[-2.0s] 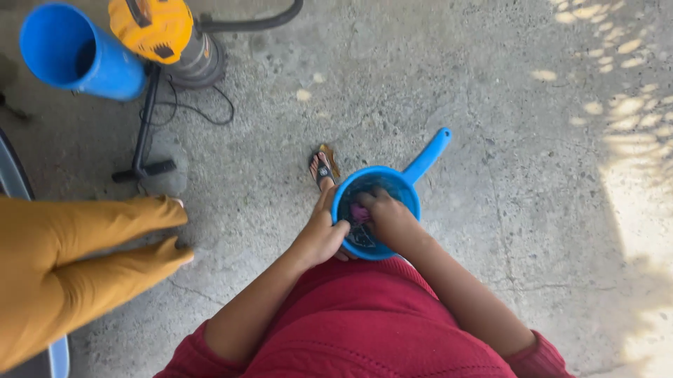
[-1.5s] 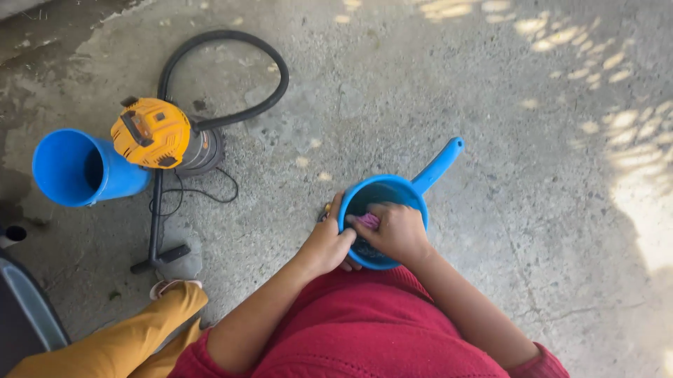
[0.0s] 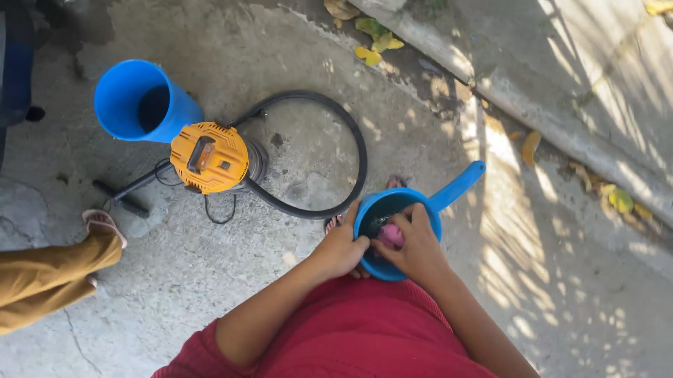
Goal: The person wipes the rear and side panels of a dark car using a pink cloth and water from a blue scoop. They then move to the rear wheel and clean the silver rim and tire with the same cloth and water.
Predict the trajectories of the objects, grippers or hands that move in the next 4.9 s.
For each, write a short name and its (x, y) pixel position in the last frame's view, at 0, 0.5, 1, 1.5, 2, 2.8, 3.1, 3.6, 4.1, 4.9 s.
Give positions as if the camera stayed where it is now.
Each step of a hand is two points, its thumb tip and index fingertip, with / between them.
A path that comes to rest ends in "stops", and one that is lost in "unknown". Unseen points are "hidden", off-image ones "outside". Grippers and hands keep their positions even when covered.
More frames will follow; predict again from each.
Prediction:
blue plastic water scoop: (397, 231) (412, 100) (421, 54) (396, 33) outside outside outside outside outside outside
pink cloth: (391, 235) (404, 128) (414, 75) (396, 53) (317, 21) outside outside outside outside outside
left hand: (376, 237)/(367, 194) (395, 123)/(368, 107) (410, 78)/(372, 80) (381, 54)/(349, 55) outside outside outside outside outside outside
right hand: (375, 240)/(387, 227) (406, 128)/(390, 119) (405, 79)/(415, 77) (395, 60)/(372, 46) (325, 29)/(310, 9) outside outside outside outside outside

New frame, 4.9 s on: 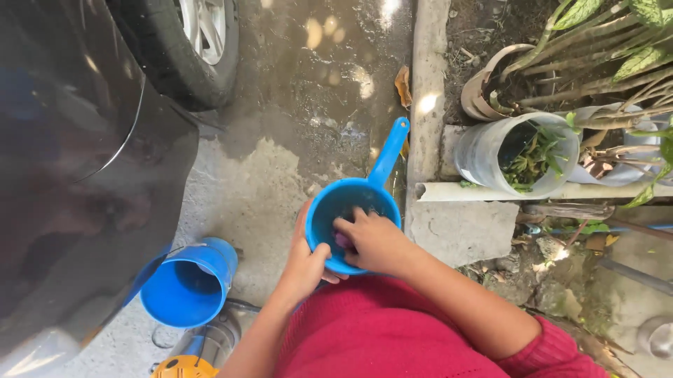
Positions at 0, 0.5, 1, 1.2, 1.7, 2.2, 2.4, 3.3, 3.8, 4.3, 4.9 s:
blue plastic water scoop: (353, 223) (347, 142) (343, 38) outside outside outside outside outside outside outside outside
pink cloth: (344, 240) (340, 174) (334, 74) (349, 20) outside outside outside outside outside outside outside
left hand: (329, 250)/(312, 197) (315, 168)/(304, 131) (317, 61)/(301, 34) outside outside outside outside outside outside outside outside
right hand: (351, 255)/(337, 229) (341, 169)/(343, 165) (321, 67)/(345, 72) (344, 31)/(355, 22) outside outside outside outside outside outside outside

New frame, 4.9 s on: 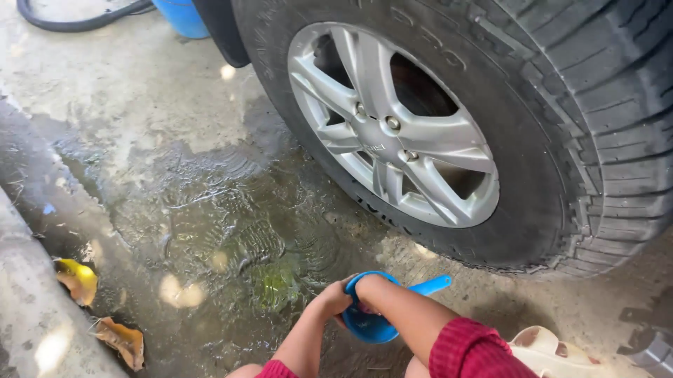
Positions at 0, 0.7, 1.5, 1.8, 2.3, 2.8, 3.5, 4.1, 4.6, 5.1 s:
pink cloth: (365, 308) (373, 300) (374, 307) (389, 309) (382, 305) (387, 300) (355, 225) (372, 203) (364, 188) (364, 181)
left hand: (351, 297)/(356, 272) (362, 289)/(364, 273) (357, 294)/(360, 269) (375, 291)/(372, 279) (380, 283)/(397, 297) (371, 267)/(397, 283) (363, 217)/(363, 213) (316, 196)/(335, 191) (378, 223)/(388, 207) (412, 222)/(436, 215)
right hand: (365, 283)/(361, 270) (389, 315)/(371, 288) (353, 295)/(364, 296) (372, 283)/(377, 296) (380, 305)/(374, 302) (380, 279)/(379, 287) (364, 227)/(356, 204) (389, 171)/(393, 176) (337, 229)/(343, 191) (381, 249)/(386, 227)

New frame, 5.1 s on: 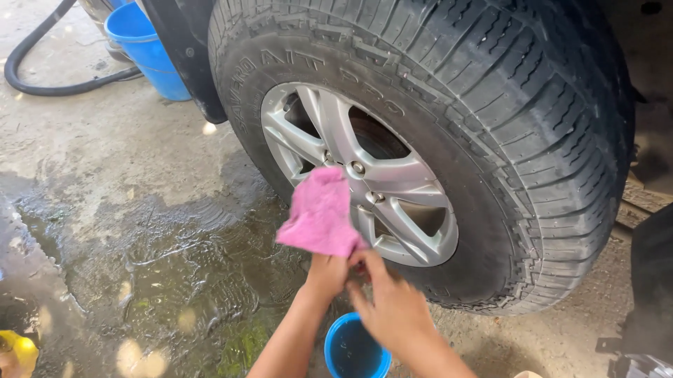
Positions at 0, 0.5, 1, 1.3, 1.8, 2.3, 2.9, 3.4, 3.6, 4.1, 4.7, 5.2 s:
pink cloth: (321, 213) (386, 157) (367, 153) (369, 164) (391, 184) (358, 148) (378, 217) (373, 222) (387, 225) (376, 219) (386, 219) (398, 220)
left hand: (364, 248)/(387, 242) (428, 145)/(452, 178) (391, 143)/(398, 136) (386, 157)/(392, 164) (406, 170)/(404, 186) (380, 149)/(388, 154) (405, 210)/(423, 233) (409, 220)/(397, 231) (407, 216)/(393, 227) (408, 224)/(408, 234) (420, 219)/(419, 235) (430, 211)/(432, 235)
right hand: (350, 286)/(354, 264) (346, 315)/(343, 305) (340, 319)/(331, 308) (352, 322)/(356, 313) (358, 328)/(352, 305) (354, 320)/(343, 291) (363, 346)/(366, 335) (369, 341)/(371, 333) (369, 342)/(374, 333) (376, 341)/(374, 321) (377, 337)/(372, 322) (374, 334)/(379, 326)

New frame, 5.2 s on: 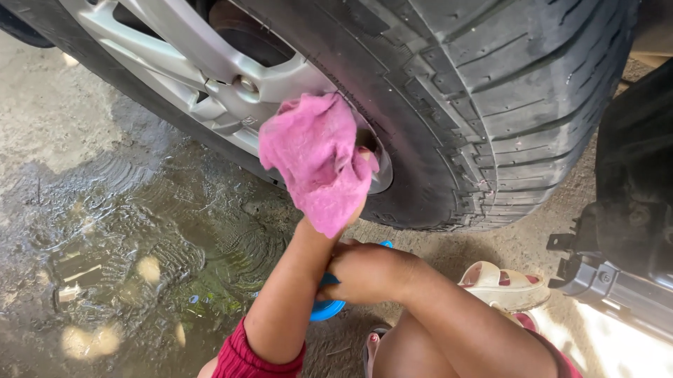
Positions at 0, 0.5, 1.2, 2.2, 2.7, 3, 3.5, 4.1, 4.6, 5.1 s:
pink cloth: (319, 161) (315, 165) (318, 163) (215, 127) (234, 120) (244, 116) (259, 110) (190, 100) (188, 96) (188, 92)
left hand: (356, 142)/(366, 170) (344, 156)/(366, 192) (332, 140)/(384, 196) (253, 155)/(266, 166) unknown
right hand: (312, 298)/(323, 281) (304, 316)/(330, 303) (312, 307)/(348, 299) (308, 174)/(327, 132) (334, 167)/(331, 142) (340, 158)/(323, 135) (330, 183)/(324, 142) (308, 304)/(299, 259) (282, 300)/(269, 256) (288, 296)/(276, 253)

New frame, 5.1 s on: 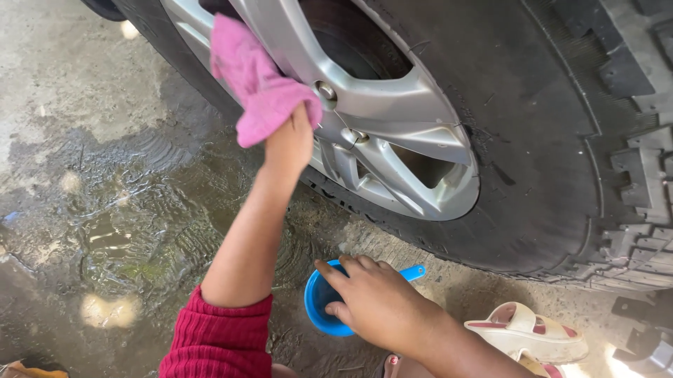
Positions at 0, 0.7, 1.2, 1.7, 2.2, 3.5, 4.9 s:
pink cloth: (261, 84) (279, 111) (271, 112) (277, 110) (253, 103) (288, 116) (312, 150)
left hand: (303, 96)/(316, 113) (326, 113)/(339, 126) (297, 114)/(293, 98) (306, 102)/(289, 84) (304, 109)/(296, 94) (304, 124)/(300, 115) (315, 137)/(323, 152)
right hand: (328, 309)/(320, 262) (327, 316)/(315, 271) (325, 321)/(312, 275) (325, 327)/(314, 279) (325, 330)/(312, 284) (336, 332)/(327, 292) (338, 316)/(328, 275)

